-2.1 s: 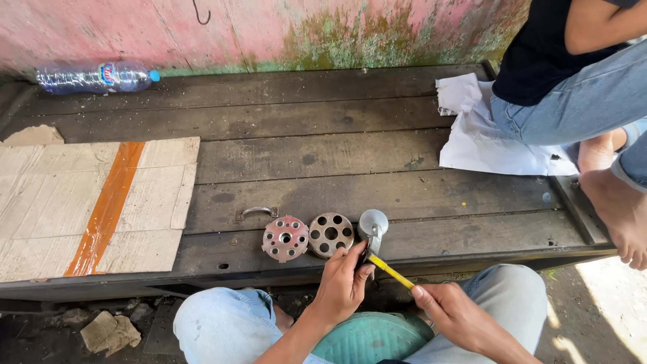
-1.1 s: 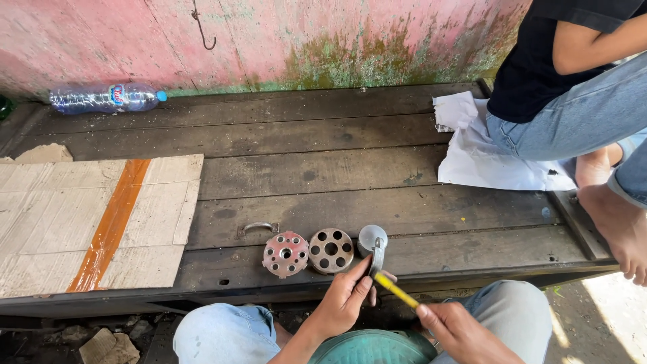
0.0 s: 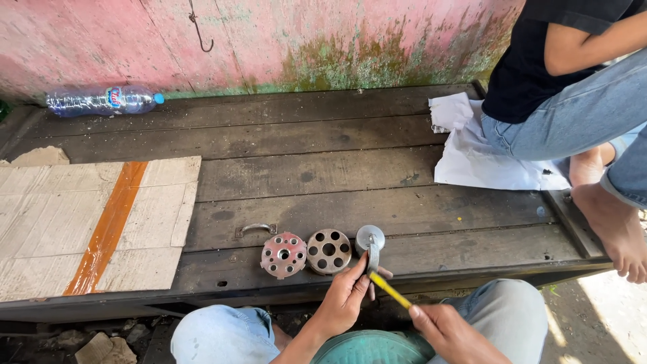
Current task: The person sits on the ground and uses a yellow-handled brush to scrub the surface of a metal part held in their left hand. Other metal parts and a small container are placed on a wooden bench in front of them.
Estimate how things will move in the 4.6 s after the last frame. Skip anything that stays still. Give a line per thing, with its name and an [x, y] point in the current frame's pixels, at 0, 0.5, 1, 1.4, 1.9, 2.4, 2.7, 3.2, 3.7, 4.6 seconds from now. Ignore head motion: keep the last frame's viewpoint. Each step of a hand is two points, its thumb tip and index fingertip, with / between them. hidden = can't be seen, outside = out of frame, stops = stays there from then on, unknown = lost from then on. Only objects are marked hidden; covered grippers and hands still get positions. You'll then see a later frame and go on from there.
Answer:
yellow-handled brush: [391, 291] [393, 289] [397, 280] [394, 293] [385, 301] [376, 300] [367, 304] [365, 296] [365, 296] [384, 288]
curved metal brake shoe: [372, 263] [372, 263] [372, 260] [364, 266] [357, 261] [347, 258] [343, 258] [337, 257] [337, 259] [350, 258]
left hand: [370, 275]/[382, 254] [373, 276]/[384, 260] [376, 276]/[383, 256] [377, 288]/[376, 270] [366, 272]/[366, 259] [352, 263]/[353, 253] [338, 258]/[344, 247] [327, 252]/[335, 243] [320, 246]/[332, 243] [364, 277]/[364, 258]
right hand: [410, 310]/[425, 333] [409, 305]/[425, 332] [412, 299]/[428, 329] [412, 310]/[432, 340] [398, 319]/[408, 349] [385, 314]/[394, 346] [377, 322]/[384, 352] [374, 312]/[380, 349] [376, 312]/[386, 347] [401, 306]/[416, 338]

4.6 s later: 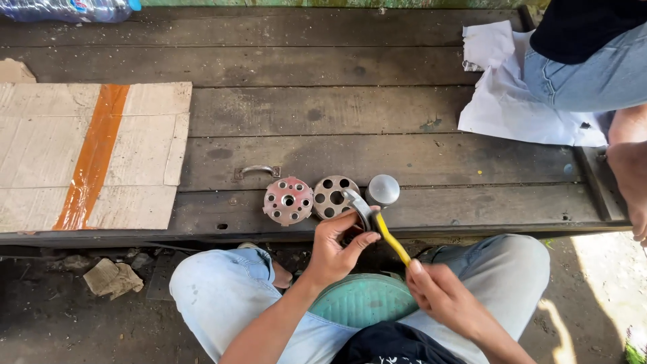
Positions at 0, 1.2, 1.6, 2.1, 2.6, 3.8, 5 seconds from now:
yellow-handled brush: [394, 243] [396, 237] [379, 255] [364, 252] stops
curved metal brake shoe: [364, 212] [376, 224] [351, 209] [340, 213] [338, 210] [350, 212] [347, 213]
left hand: [379, 233]/[379, 213] [391, 248]/[388, 246] [350, 210]/[358, 201] [324, 199]/[337, 199] [320, 198]/[332, 192] [342, 212]/[373, 205] [338, 210]/[366, 211]
right hand: [412, 262]/[424, 293] [410, 253]/[423, 284] [391, 274]/[400, 301] [372, 267]/[380, 298] [373, 264]/[382, 294] [374, 272]/[382, 301] [373, 270]/[382, 299]

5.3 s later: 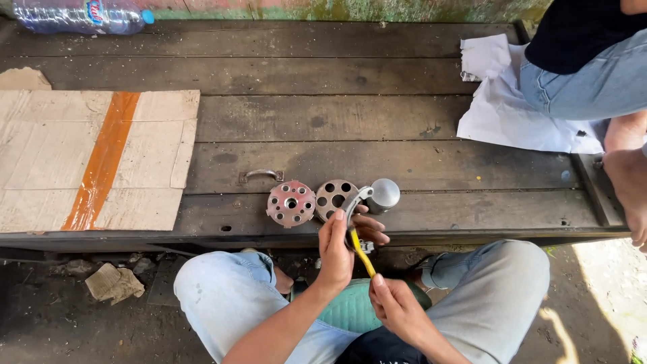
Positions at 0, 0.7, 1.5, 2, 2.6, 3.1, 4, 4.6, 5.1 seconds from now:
yellow-handled brush: [365, 260] [372, 241] [380, 232] [379, 234] [379, 232] [381, 229] [383, 231] [383, 231] [376, 239]
left hand: [340, 212]/[367, 211] [341, 212]/[371, 214] [357, 218]/[375, 201] [352, 218]/[368, 197] [351, 217]/[370, 199] [355, 218]/[374, 199] stops
right hand: [375, 276]/[385, 302] [384, 259]/[388, 290] [389, 252]/[396, 280] [387, 254]/[394, 284] [392, 254]/[399, 285] [392, 249]/[399, 278] [393, 252]/[400, 281] [397, 252]/[410, 281] [391, 258]/[404, 291]

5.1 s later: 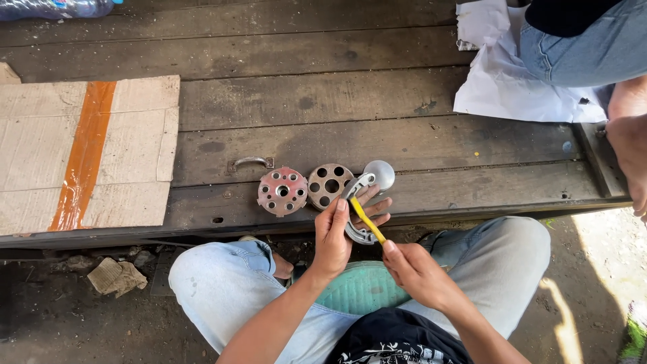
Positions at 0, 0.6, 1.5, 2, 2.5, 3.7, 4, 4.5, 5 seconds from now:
yellow-handled brush: [370, 223] [365, 238] [359, 231] [358, 227] [361, 216] [356, 238] [362, 245] [362, 237] [359, 236]
curved metal brake shoe: [346, 204] [340, 199] [338, 197] [339, 193] [343, 192] [329, 197] [333, 203] stops
left hand: [344, 202]/[367, 185] [333, 198]/[344, 217] [332, 199]/[354, 178] [336, 198]/[356, 178] [341, 201]/[353, 172] [325, 181]/[356, 179] [331, 185]/[364, 187] [327, 184]/[359, 182] [334, 183]/[366, 185]
right hand: [386, 242]/[401, 275] [382, 251]/[404, 279] [370, 244]/[382, 275] [367, 241]/[374, 271] [369, 227]/[375, 261] [370, 248]/[387, 274] [378, 257]/[404, 278] [377, 249]/[397, 275] [372, 248]/[390, 275]

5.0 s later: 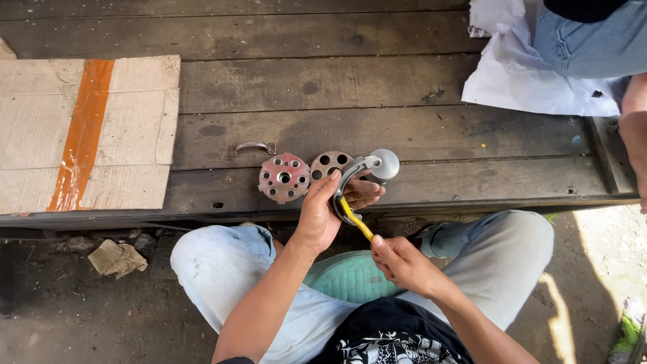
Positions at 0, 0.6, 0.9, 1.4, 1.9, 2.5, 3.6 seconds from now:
yellow-handled brush: [361, 225] [357, 229] [360, 231] [355, 222] [357, 215] [354, 214] [356, 223]
left hand: [338, 171]/[371, 174] [336, 177]/[362, 189] [337, 174]/[369, 179] [327, 176]/[356, 165] [333, 177]/[359, 165] [329, 176]/[356, 165] [334, 169]/[367, 178]
right hand: [374, 238]/[390, 265] [370, 240]/[389, 266] [375, 242]/[394, 268] [363, 232]/[373, 264] [364, 225]/[367, 259] [362, 224]/[375, 257] [371, 236]/[390, 265]

